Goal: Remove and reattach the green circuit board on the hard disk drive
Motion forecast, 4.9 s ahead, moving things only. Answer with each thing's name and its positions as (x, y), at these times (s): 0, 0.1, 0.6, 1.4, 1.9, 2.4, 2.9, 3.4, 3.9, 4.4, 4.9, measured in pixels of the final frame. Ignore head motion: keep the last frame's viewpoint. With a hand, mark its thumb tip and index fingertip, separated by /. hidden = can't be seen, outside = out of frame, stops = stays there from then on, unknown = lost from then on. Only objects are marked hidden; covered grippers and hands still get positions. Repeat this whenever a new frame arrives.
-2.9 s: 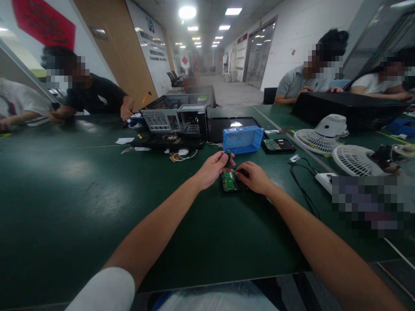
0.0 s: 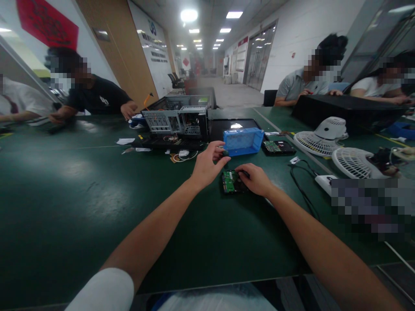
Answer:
left hand: (230, 158)/(226, 144) (229, 158)/(224, 145) (228, 158)/(227, 149) (231, 157)/(227, 153) (227, 156)/(230, 151) stops

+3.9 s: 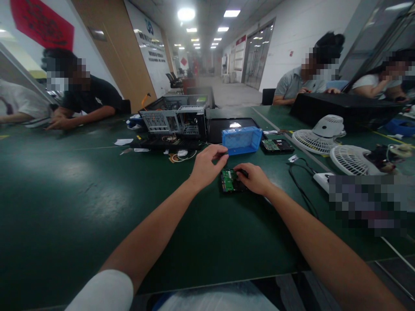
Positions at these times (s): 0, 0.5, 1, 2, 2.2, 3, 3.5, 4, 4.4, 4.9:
hard disk drive with green circuit board: (235, 181) (235, 181) (236, 181) (239, 180) (239, 180) (239, 180) (240, 179) (235, 177) (229, 174) (231, 174)
small dark-handled screwdriver: (220, 157) (220, 157) (221, 157) (222, 157) (221, 157) (209, 143) (189, 166) (197, 168) (204, 169) (213, 170)
left hand: (227, 156)/(229, 151) (227, 159)/(229, 150) (227, 159)/(230, 150) (228, 160)/(232, 152) (229, 160)/(231, 151) (214, 145)/(214, 137) (190, 169)/(190, 168) (190, 172)/(189, 173) (192, 171)/(190, 173) (218, 172)/(217, 173)
right hand: (238, 173)/(234, 170) (237, 176)/(231, 173) (240, 172)/(233, 170) (232, 152)/(230, 153) (228, 147)/(227, 148) (241, 155)/(238, 155) (241, 173)/(237, 163) (242, 188)/(232, 164) (235, 185)/(228, 161) (237, 161)/(235, 163)

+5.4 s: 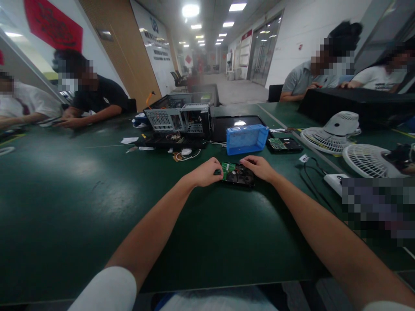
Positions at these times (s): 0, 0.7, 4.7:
left hand: (223, 177)/(223, 177) (223, 176)/(223, 176) (249, 163)/(249, 164)

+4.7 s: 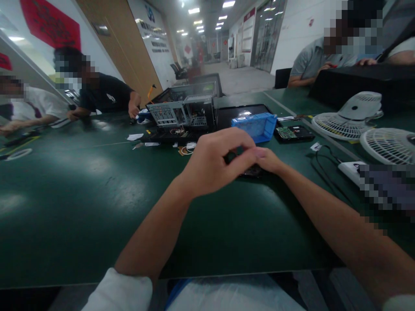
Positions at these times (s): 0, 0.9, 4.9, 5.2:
small dark-handled screwdriver: (230, 157) hidden hidden (219, 168)
left hand: (259, 152)/(258, 154) (229, 169)/(228, 169) unknown
right hand: (246, 154)/(244, 154) (243, 155)/(241, 154) (248, 161)/(255, 164) (247, 161)/(256, 164)

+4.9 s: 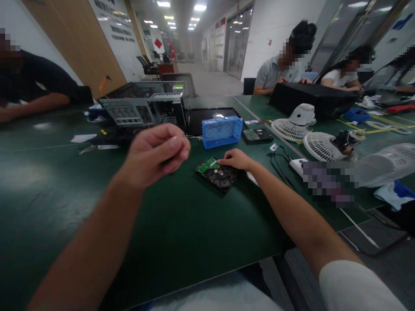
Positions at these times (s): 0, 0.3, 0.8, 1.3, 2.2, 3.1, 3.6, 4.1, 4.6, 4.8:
small dark-handled screwdriver: hidden (186, 171) (184, 170) (183, 156) (186, 157) (193, 158) stops
right hand: (218, 162)/(226, 164) (217, 162)/(226, 164) (217, 161)/(226, 164) (217, 162)/(227, 164) (217, 162)/(226, 164) (218, 162)/(219, 161) stops

